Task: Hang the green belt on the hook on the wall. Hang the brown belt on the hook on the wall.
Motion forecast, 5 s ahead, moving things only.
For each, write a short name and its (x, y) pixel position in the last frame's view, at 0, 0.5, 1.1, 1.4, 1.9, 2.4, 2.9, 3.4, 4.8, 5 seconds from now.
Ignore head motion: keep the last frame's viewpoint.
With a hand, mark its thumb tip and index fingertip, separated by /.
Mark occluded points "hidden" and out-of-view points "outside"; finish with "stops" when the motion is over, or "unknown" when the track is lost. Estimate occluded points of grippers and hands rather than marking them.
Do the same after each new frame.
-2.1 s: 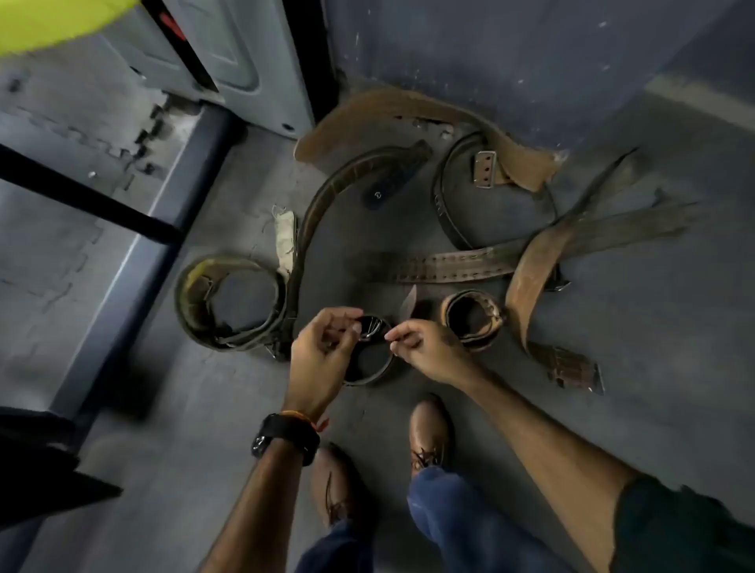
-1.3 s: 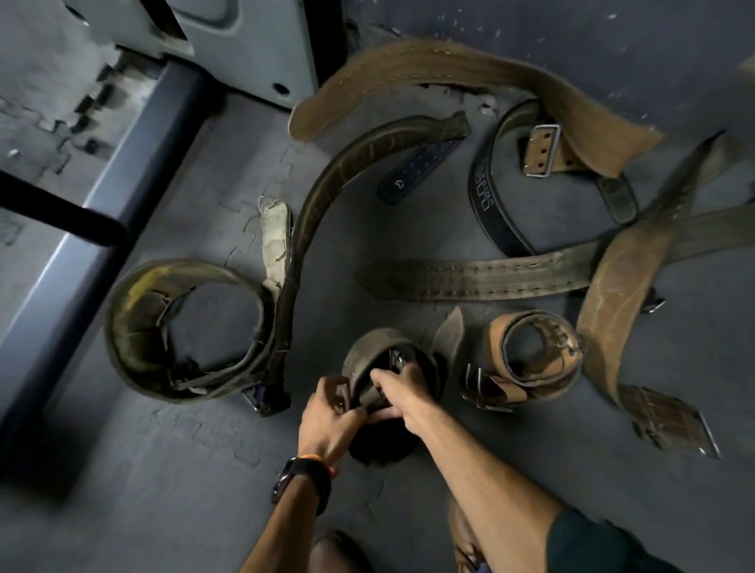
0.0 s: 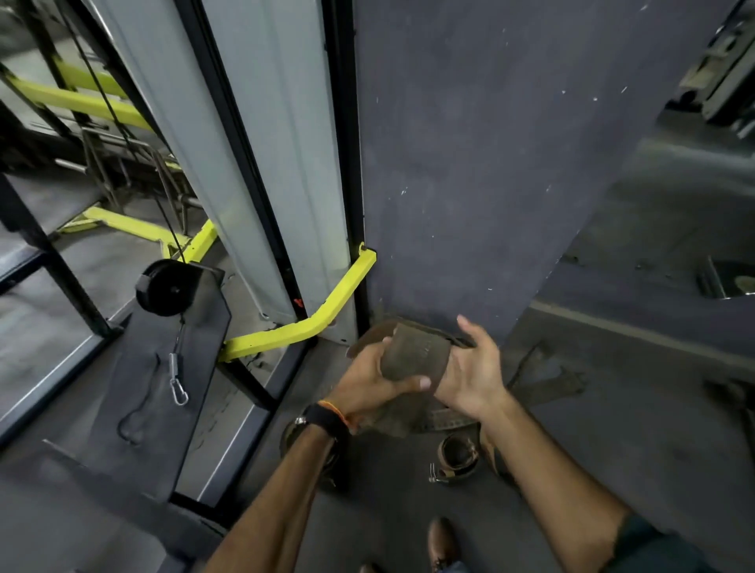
olive green belt with wide keeper loop: (413, 366) (396, 347) (437, 221) (526, 188) (688, 23) outside outside outside hidden hidden
left hand: (422, 383)/(419, 358) (342, 454)/(332, 445) (402, 327)/(392, 327) outside outside outside outside outside (431, 466)/(433, 457) (426, 483)/(427, 473)
right hand: (438, 325)/(398, 339) (472, 213)/(467, 219) outside (535, 29)/(522, 0) outside outside outside outside (453, 493)/(446, 465) (447, 480)/(441, 469)

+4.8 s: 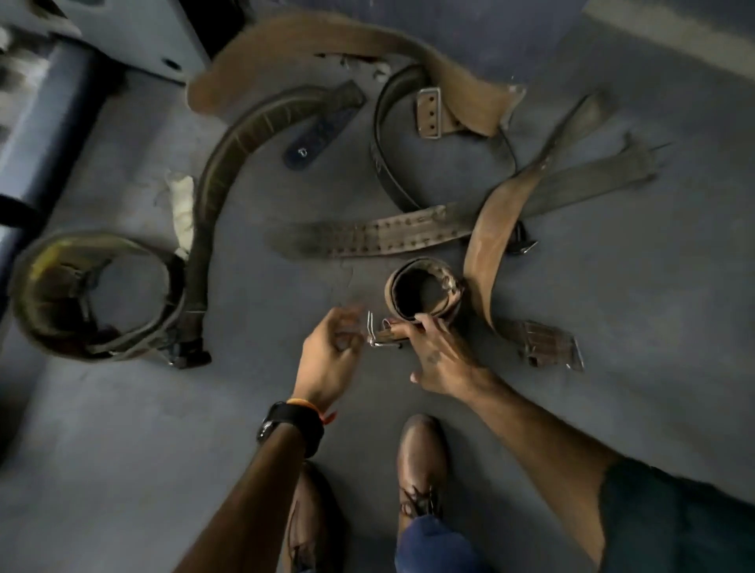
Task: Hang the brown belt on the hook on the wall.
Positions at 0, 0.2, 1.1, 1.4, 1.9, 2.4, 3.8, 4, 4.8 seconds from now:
left hand: (357, 337)/(363, 318) (353, 359)/(356, 341) unknown
right hand: (407, 381)/(395, 326) (398, 345)/(388, 325) unknown

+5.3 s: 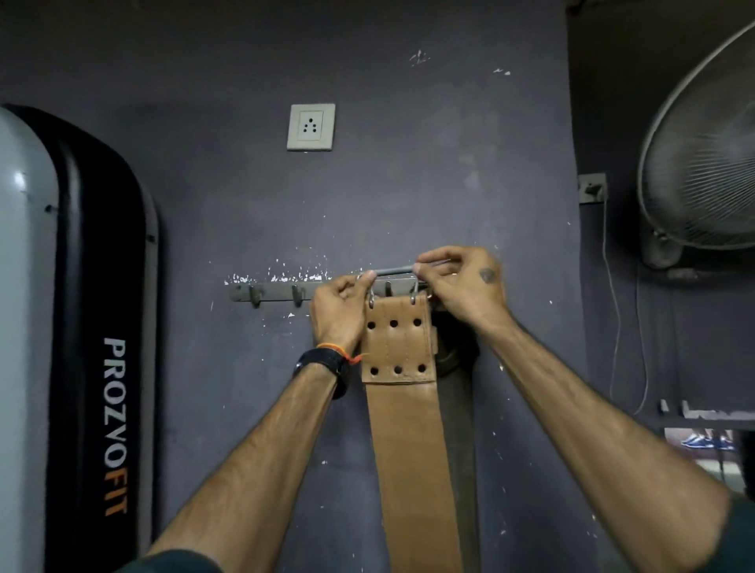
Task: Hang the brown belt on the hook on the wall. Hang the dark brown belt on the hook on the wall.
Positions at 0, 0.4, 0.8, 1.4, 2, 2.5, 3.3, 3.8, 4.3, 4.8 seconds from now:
light brown leather belt: (409, 437) (393, 432) (371, 440) (379, 477) (384, 506) (398, 445) stops
left hand: (374, 269)/(371, 290) (367, 273)/(355, 274) (363, 288)/(359, 268) (385, 389)/(341, 338) (378, 397)/(343, 363) outside unknown
right hand: (414, 264)/(420, 264) (408, 276)/(409, 272) (408, 290)/(402, 279) (413, 326)/(405, 290) (395, 392)/(404, 341) outside unknown

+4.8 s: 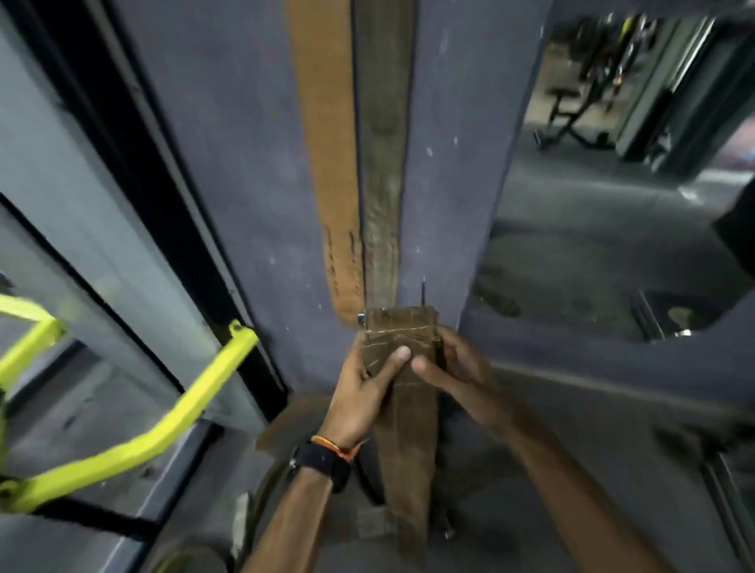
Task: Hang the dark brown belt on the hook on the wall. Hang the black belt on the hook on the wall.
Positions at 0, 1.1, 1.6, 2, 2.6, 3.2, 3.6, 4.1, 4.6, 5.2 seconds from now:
dark brown stitched leather belt: (407, 425) (260, 62) outside outside outside (341, 261) stops
black padded belt with olive lining: (195, 559) (195, 559) (195, 559) (195, 559) (195, 559) (195, 559) (195, 559) (195, 559) (195, 559) outside
left hand: (405, 352)/(399, 331) outside outside outside outside (234, 28)/(236, 16) (226, 323)/(233, 323) (152, 550)/(159, 540) outside outside
right hand: (417, 357)/(407, 342) outside outside outside outside (235, 52)/(250, 6) (243, 336)/(243, 307) (195, 547)/(187, 517) outside outside

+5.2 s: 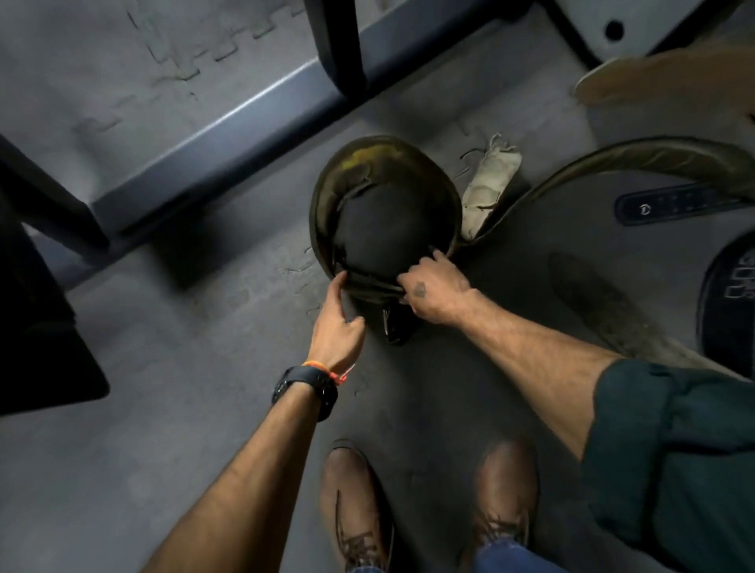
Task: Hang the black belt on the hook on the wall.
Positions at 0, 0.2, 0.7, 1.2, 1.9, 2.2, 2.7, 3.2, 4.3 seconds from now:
left hand: (356, 326)/(347, 273) (378, 327)/(332, 253) unknown
right hand: (404, 298)/(406, 287) (395, 282)/(402, 280) unknown

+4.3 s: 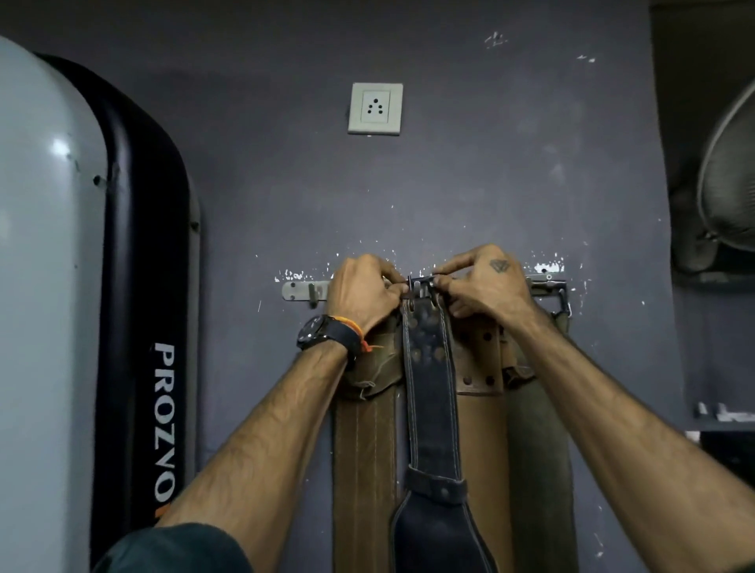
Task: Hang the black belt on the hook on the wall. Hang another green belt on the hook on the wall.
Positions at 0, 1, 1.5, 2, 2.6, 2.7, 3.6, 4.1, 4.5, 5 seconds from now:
black padded belt with olive lining: (434, 473) (426, 474) (449, 508) outside stops
left hand: (399, 279)/(396, 276) (409, 291)/(401, 306) (412, 320)/(416, 312) outside unknown
right hand: (435, 273)/(439, 272) (441, 276)/(448, 276) (440, 328)/(455, 292) outside unknown

